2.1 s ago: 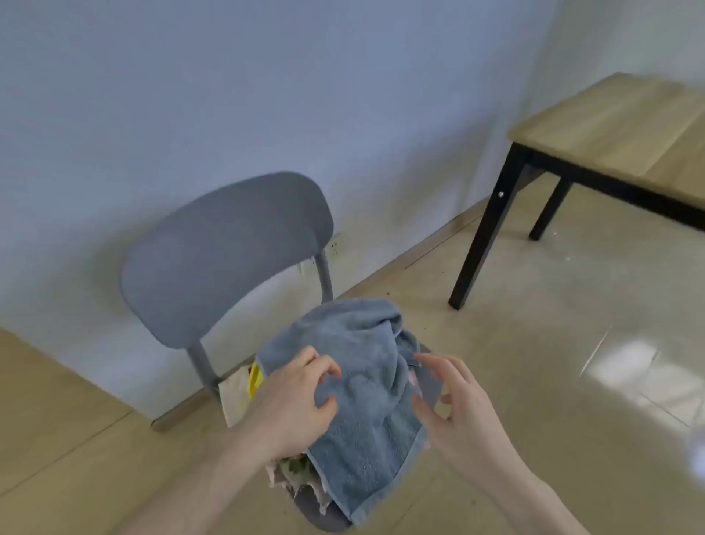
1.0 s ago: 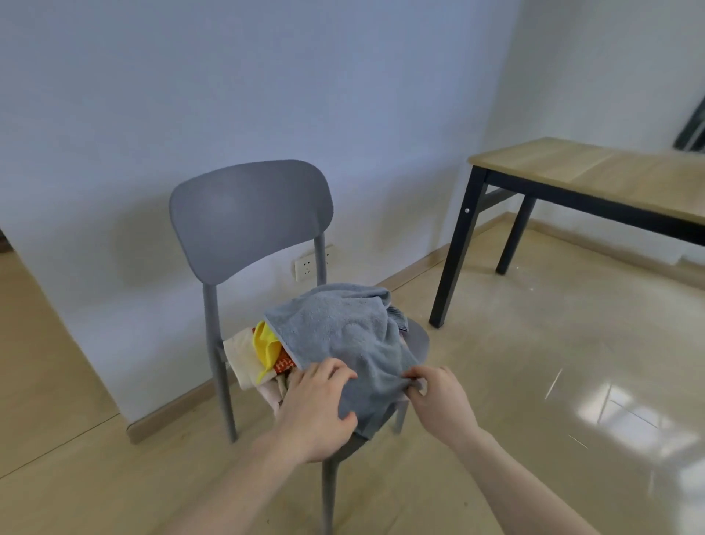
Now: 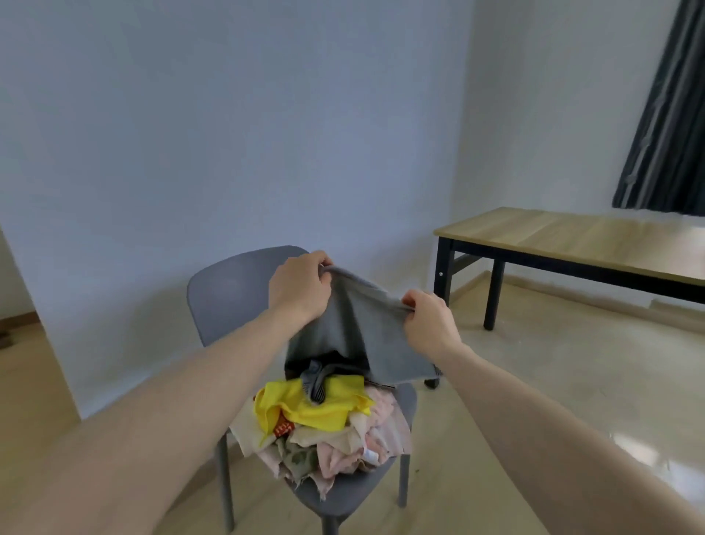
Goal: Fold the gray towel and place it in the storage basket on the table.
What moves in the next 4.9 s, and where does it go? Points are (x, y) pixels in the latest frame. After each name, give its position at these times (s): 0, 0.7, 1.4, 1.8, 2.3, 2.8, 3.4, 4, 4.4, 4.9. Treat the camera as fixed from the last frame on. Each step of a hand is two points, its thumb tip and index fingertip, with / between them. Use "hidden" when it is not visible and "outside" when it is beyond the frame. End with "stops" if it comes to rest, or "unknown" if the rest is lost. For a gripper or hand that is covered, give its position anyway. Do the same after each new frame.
gray towel: (358, 331) (361, 245) (381, 162) (397, 180) (372, 201) (386, 135) (362, 450) (354, 462) (351, 439) (347, 437)
left hand: (325, 268)/(332, 268) (279, 69)/(284, 75) outside outside outside outside (266, 328)/(252, 356) (279, 385)/(272, 410) (287, 350)/(285, 366) (291, 350)/(289, 364)
right hand: (417, 315)/(402, 305) (506, 151)/(497, 166) outside outside outside outside (466, 325)/(459, 333) (433, 396)/(428, 397) (427, 362)/(424, 356) (412, 358)/(408, 364)

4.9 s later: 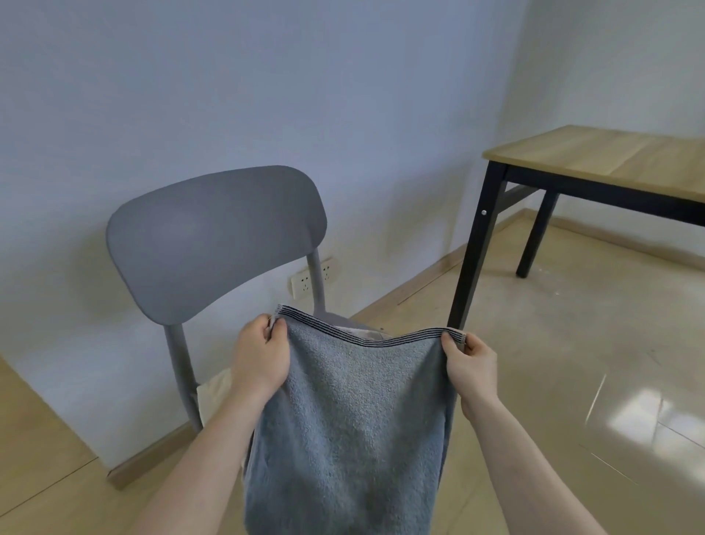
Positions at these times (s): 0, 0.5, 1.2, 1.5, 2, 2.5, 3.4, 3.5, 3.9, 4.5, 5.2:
gray towel: (352, 441) (353, 430) (351, 435) (347, 441) (349, 440) (351, 436) (348, 432) (349, 430) (351, 427) (347, 428) (347, 433)
left hand: (277, 319)/(272, 341) (275, 306)/(272, 329) (277, 327)/(278, 345) (299, 334)/(298, 343) (284, 316)/(282, 334) (287, 322)/(287, 338) (293, 319)/(292, 315) (290, 318)/(290, 312) (286, 305)/(295, 314) (292, 317)/(286, 323) (286, 324)/(283, 322)
right hand: (446, 332)/(441, 340) (440, 322)/(435, 327) (433, 342)/(432, 348) (415, 350)/(427, 342) (434, 334)/(426, 344) (428, 331)/(423, 337) (419, 344)/(419, 340) (424, 341)/(423, 337) (434, 317)/(434, 315) (399, 338)/(378, 320) (385, 337)/(380, 333)

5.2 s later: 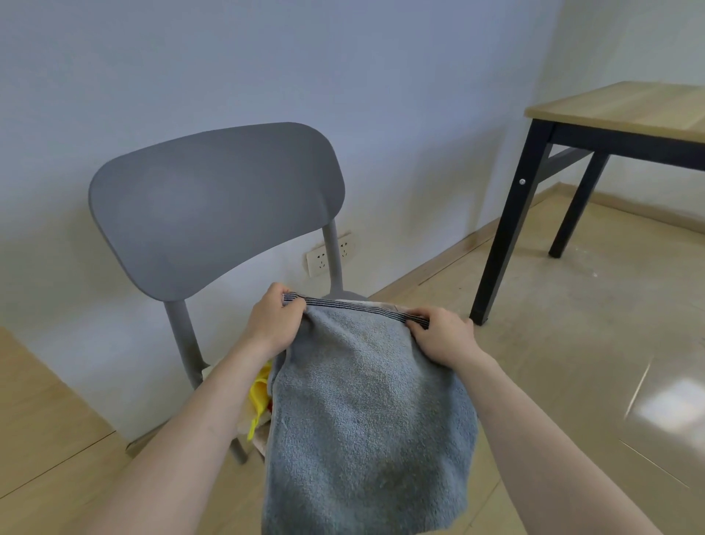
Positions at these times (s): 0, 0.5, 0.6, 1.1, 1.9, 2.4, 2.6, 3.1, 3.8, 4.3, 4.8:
gray towel: (366, 421) (369, 424) (369, 423) (376, 429) (372, 450) (369, 449) (368, 447) (366, 456) (369, 441) (376, 444) (388, 453)
left hand: (299, 301)/(296, 299) (291, 322)/(311, 302) (290, 327)/(302, 330) (315, 316)/(307, 318) (264, 358)/(287, 351) (272, 476)/(297, 477) (278, 479)/(306, 476) (329, 527)/(318, 476) (415, 472)/(410, 388) (413, 472)/(409, 391) (406, 469)/(410, 389)
right hand: (408, 319)/(403, 314) (424, 298)/(423, 300) (421, 305)/(419, 302) (462, 319)/(463, 312) (510, 374)/(490, 368) (513, 500)/(497, 490) outside/(483, 504) (465, 525)/(448, 490) (464, 422)/(494, 402) (475, 423)/(479, 425) (501, 430)/(499, 419)

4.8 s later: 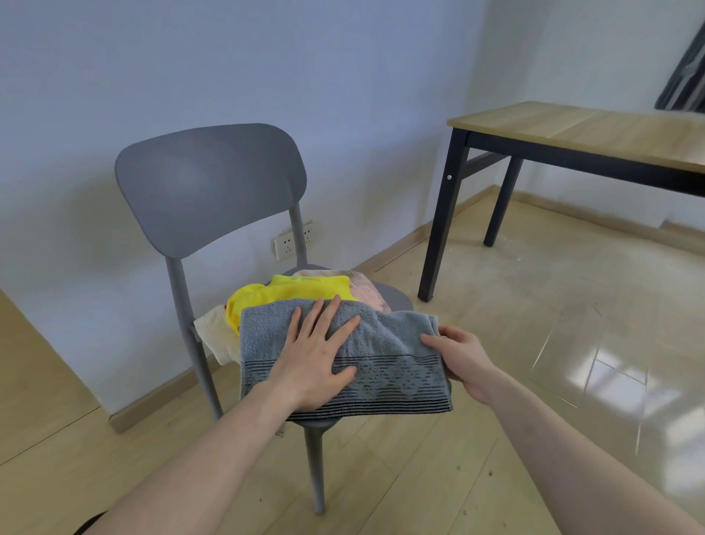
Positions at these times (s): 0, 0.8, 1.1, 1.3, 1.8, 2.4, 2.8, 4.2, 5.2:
gray towel: (344, 359) (327, 357) (295, 360) (291, 361) (313, 362) (295, 356) (296, 357) (314, 351) (308, 355)
left hand: (356, 363)/(358, 311) (285, 356)/(291, 340) (266, 348)/(271, 336) (298, 358)/(294, 345) (316, 341)/(300, 340) (262, 306)/(259, 311) (279, 329)/(244, 302) (309, 332)/(287, 339) (297, 350)/(297, 335)
right hand: (421, 336)/(421, 332) (376, 311)/(375, 305) (321, 320)/(325, 322) (311, 324)/(304, 311) (344, 366)/(354, 342) (319, 362)/(329, 341) (325, 334)/(339, 318) (340, 306)/(347, 300) (332, 322)/(330, 315)

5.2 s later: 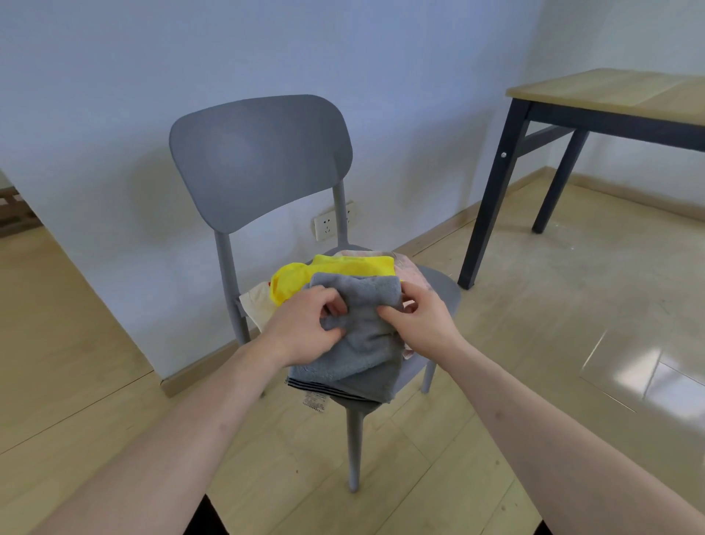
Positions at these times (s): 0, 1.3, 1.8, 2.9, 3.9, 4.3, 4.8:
gray towel: (355, 336) (365, 351) (357, 355) (473, 179) outside outside outside
left hand: (343, 331)/(344, 316) (353, 383)/(351, 365) (342, 369)/(323, 318) (459, 182)/(415, 195) outside outside outside
right hand: (380, 304)/(378, 297) (407, 371)/(392, 366) (390, 365)/(399, 325) (517, 228)/(505, 220) outside outside outside

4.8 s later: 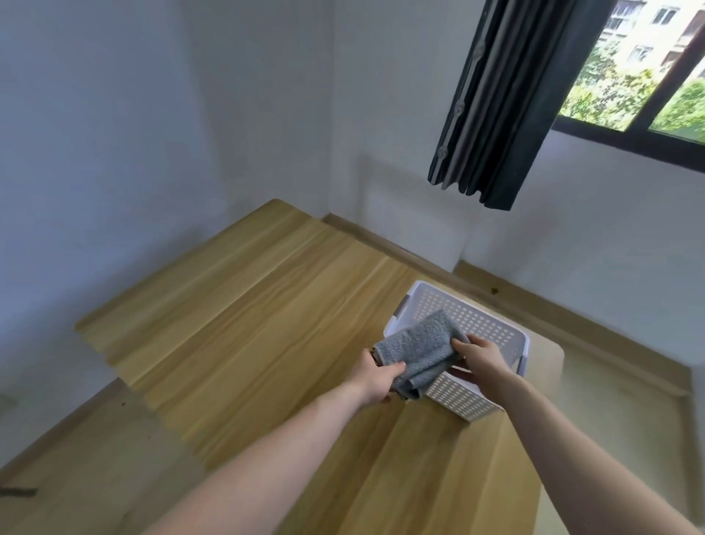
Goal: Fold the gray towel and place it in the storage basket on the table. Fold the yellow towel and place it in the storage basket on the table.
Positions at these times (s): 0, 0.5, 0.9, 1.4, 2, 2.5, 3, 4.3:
gray towel: (421, 351) (432, 325) (412, 339) (403, 354) (404, 370) hidden hidden hidden
left hand: (408, 363)/(385, 360) (420, 326)/(401, 326) (399, 330)/(395, 327) (379, 343)/(378, 346) (237, 450)/(242, 437) outside outside outside
right hand: (451, 341)/(450, 340) (440, 328)/(446, 328) (420, 338)/(423, 339) (410, 349)/(411, 366) (334, 378)/(329, 356) outside outside outside

